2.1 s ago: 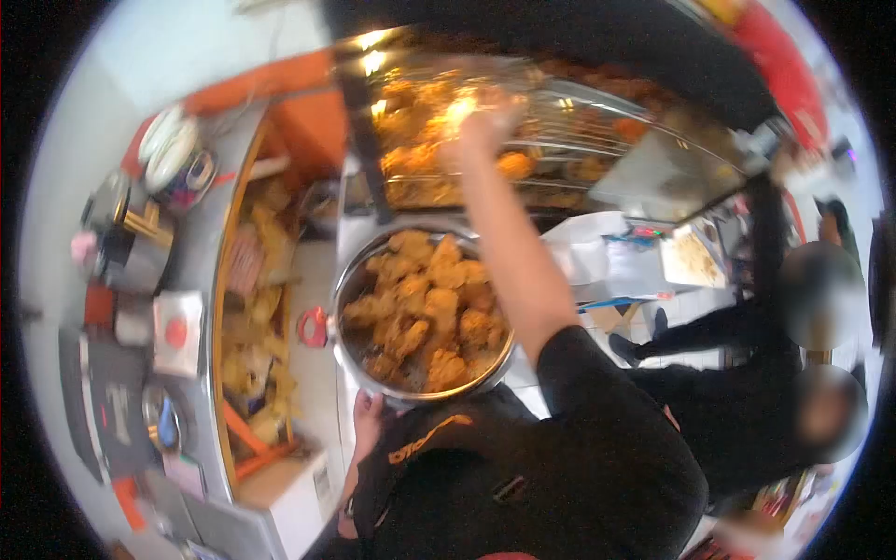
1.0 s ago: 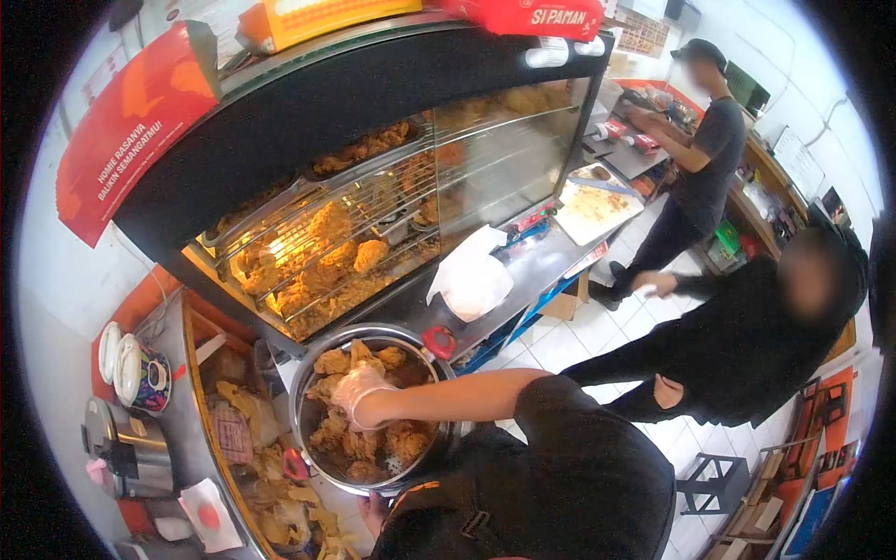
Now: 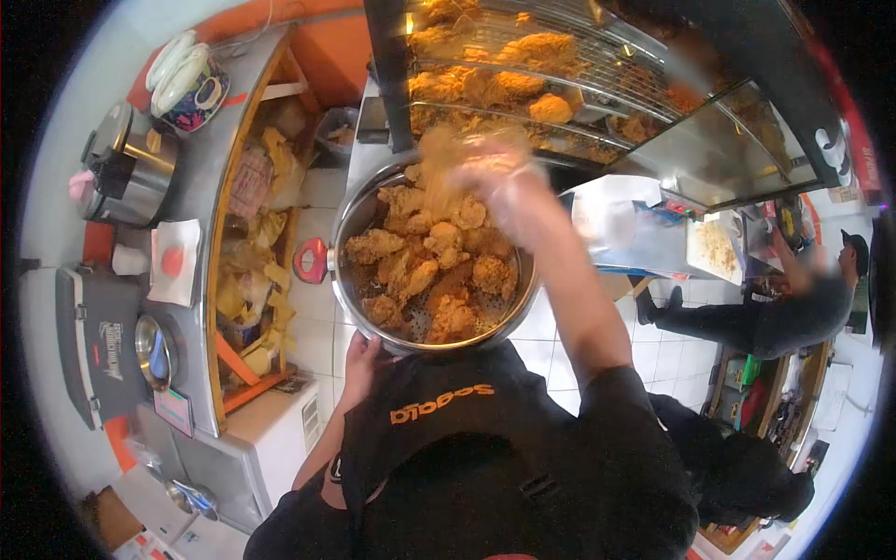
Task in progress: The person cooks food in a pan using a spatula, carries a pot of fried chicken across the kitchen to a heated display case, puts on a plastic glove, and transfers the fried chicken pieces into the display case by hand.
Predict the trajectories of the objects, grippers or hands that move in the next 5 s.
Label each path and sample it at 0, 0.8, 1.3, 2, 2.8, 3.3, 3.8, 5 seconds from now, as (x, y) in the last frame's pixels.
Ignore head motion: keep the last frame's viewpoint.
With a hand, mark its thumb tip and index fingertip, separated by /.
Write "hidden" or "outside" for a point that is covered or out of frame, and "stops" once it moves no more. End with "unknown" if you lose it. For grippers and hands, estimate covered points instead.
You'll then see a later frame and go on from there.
fried chicken piece: (442, 157) (484, 20) hidden hidden hidden hidden hidden hidden
right hand: (459, 171)/(462, 151) outside outside (438, 211)/(459, 167) outside unknown

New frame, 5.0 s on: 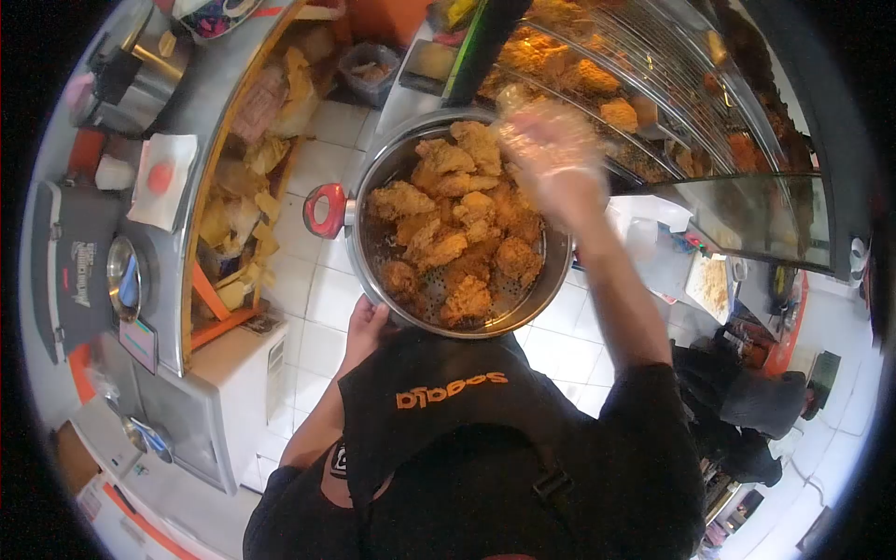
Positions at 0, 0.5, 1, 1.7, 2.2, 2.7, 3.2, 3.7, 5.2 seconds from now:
fried chicken piece: (477, 143) (473, 146) (513, 137) hidden hidden hidden hidden hidden hidden
fried chicken piece: (444, 157) (444, 157) (444, 157) (444, 157) (512, 117) hidden hidden hidden hidden
fried chicken piece: (475, 213) (475, 213) (475, 213) (475, 213) (475, 213) (475, 213) (474, 211) (491, 195) hidden
right hand: (511, 137)/(521, 115) (469, 159)/(462, 138) (538, 130)/(553, 117) (566, 85)/(582, 81) (538, 106)/(541, 115) (632, 65)/(651, 48) (472, 226)/(490, 186) (539, 180)/(527, 180) (460, 250)/(454, 236)

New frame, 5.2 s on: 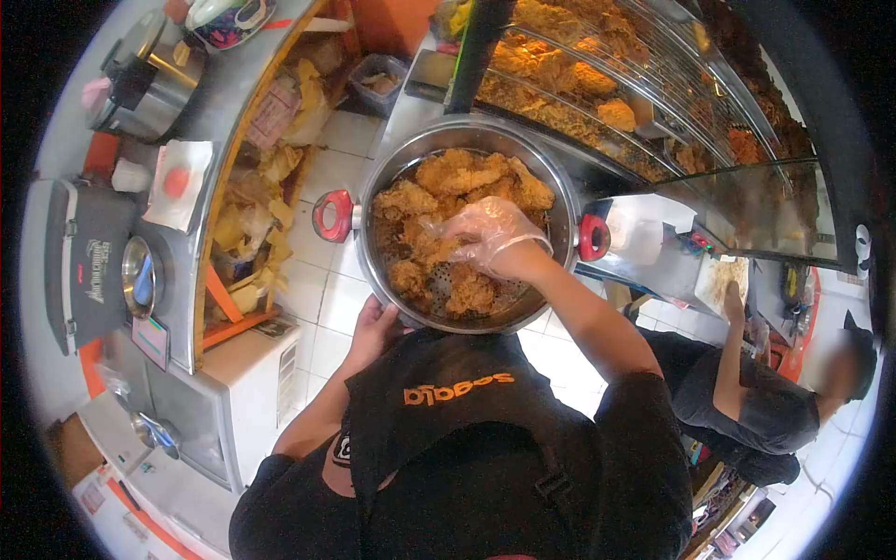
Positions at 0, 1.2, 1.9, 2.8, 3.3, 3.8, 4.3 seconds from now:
fried chicken piece: (445, 244) (462, 206) (477, 205) (611, 48) (614, 53) (659, 65) (638, 62)
right hand: (462, 248)/(456, 234) (502, 192)/(488, 179) (505, 185)/(499, 181) (673, 75)/(661, 63) (639, 86)/(650, 64) (646, 67)/(649, 55) (681, 82)/(680, 70)

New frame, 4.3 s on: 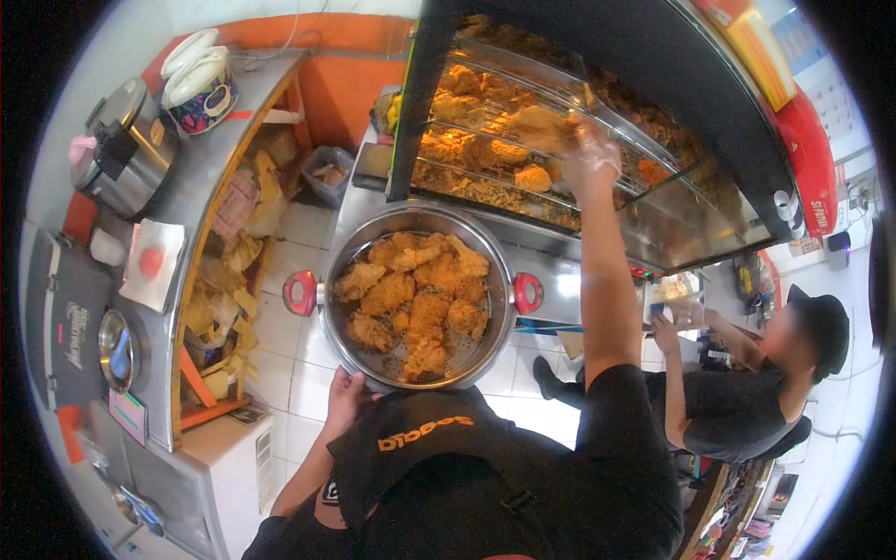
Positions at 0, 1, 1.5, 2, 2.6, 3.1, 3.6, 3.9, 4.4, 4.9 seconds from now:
fried chicken piece: (358, 280) (358, 280) (358, 280) (358, 280) (351, 284) (357, 263) (571, 170) (580, 126) hidden hidden
right hand: (577, 136)/(577, 126) (557, 83)/(564, 65) (547, 98)/(552, 79) (448, 266)/(449, 229) (365, 288)/(348, 239) (361, 268)/(368, 220) (605, 172)/(596, 166) (605, 119)/(601, 118) (500, 250)/(510, 212) (455, 309)/(454, 271)

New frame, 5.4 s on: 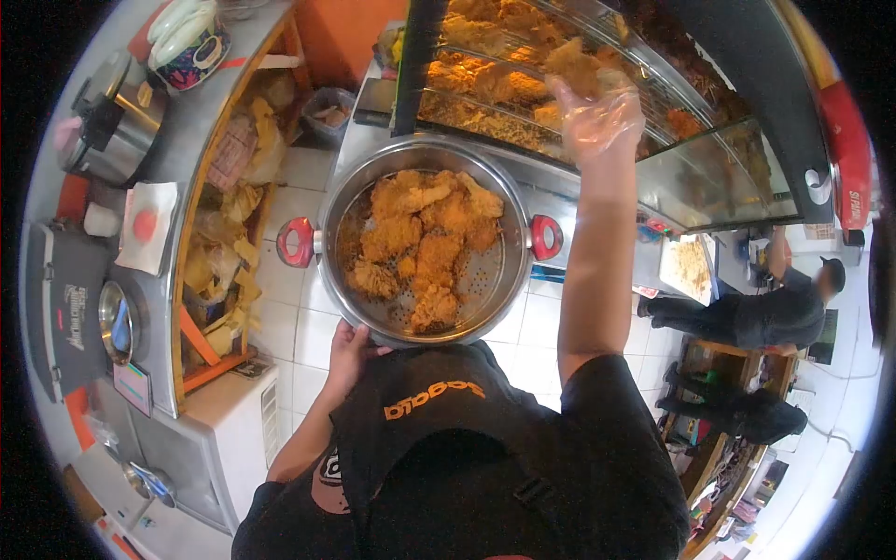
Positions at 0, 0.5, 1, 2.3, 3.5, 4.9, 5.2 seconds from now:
fried chicken piece: (372, 279) (372, 279) (365, 275) (618, 75) hidden hidden hidden
fried chicken piece: (433, 307) (433, 307) (433, 307) (433, 307) (605, 116) hidden hidden
right hand: (604, 72)/(589, 62) (533, 109)/(539, 90) (376, 282)/(366, 237) (599, 87)/(612, 79) (630, 119)/(610, 101) (479, 260)/(477, 224) (485, 233)/(465, 233)

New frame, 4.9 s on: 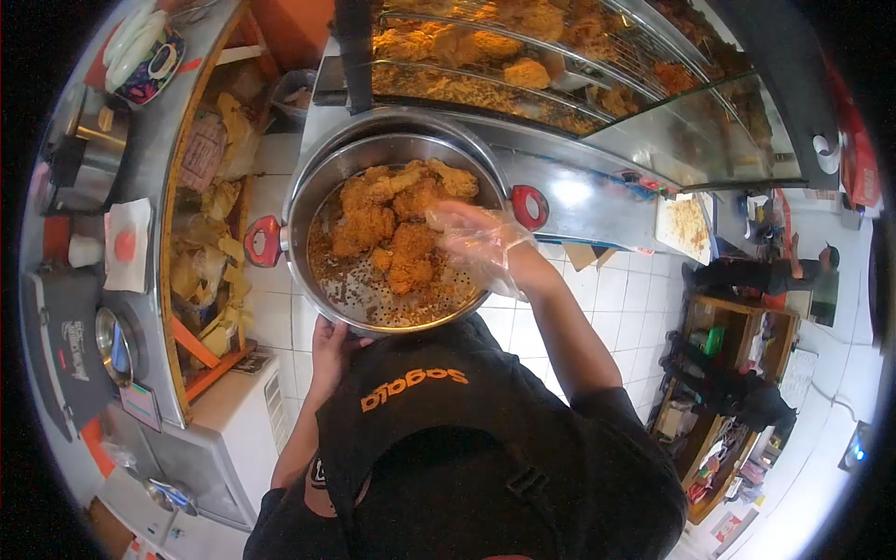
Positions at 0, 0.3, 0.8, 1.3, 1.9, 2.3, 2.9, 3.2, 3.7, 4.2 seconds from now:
fried chicken drumstick: (455, 179) (455, 179) (455, 179) hidden hidden hidden hidden hidden (480, 159) (614, 104)
right hand: (447, 246)/(444, 203) (451, 215)/(433, 215) (460, 195)/(446, 184) (446, 175)/(449, 170) (430, 184)/(441, 181) (418, 185)/(415, 175) (422, 187)/(417, 170) (439, 193)/(443, 180) (511, 143)/(512, 140) (628, 115)/(626, 110)

